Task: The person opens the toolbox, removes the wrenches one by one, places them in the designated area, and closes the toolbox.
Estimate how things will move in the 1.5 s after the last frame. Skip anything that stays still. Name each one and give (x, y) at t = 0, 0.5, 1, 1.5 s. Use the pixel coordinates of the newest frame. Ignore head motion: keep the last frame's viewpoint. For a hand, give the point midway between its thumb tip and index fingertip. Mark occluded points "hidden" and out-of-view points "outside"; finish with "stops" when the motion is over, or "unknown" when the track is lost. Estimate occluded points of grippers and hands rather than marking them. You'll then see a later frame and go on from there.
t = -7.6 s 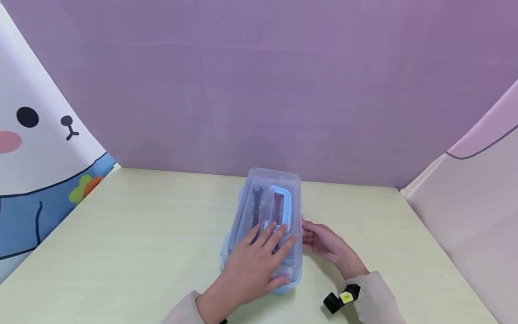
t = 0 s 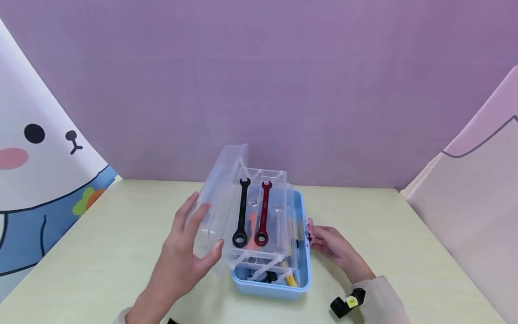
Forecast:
left hand: (213, 222) (197, 220) (197, 234) (194, 239)

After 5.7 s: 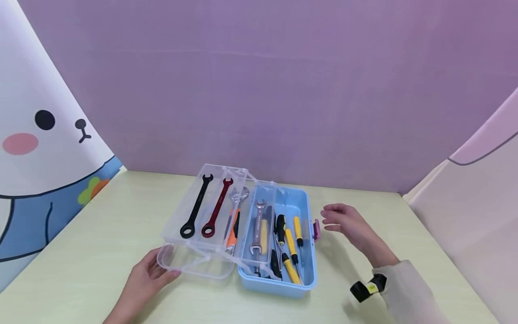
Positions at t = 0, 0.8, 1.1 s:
right hand: (321, 211) (280, 200) (264, 206)

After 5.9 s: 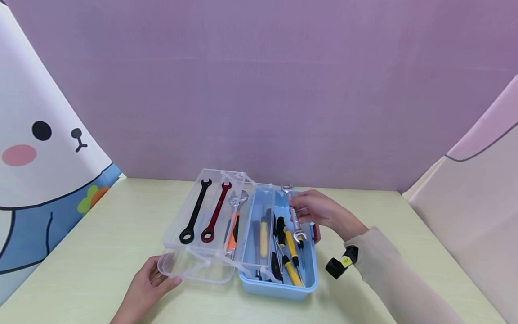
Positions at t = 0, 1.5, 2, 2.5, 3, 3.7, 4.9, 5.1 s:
silver double open-ended wrench: (294, 214) (331, 233) (345, 239) (351, 244) (350, 249) (347, 253) stops
right hand: (287, 205) (324, 228) (337, 234) (342, 239) (343, 245) (344, 249) (348, 250) (350, 247)

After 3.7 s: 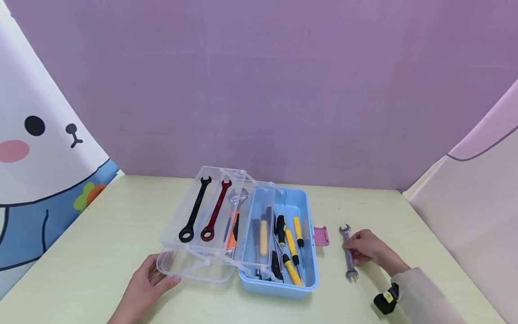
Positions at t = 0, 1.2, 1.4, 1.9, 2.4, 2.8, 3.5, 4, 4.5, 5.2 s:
right hand: (344, 249) (348, 250) (350, 247) (351, 235) (343, 221) (333, 212) (307, 200) (288, 197) (265, 198) (245, 210)

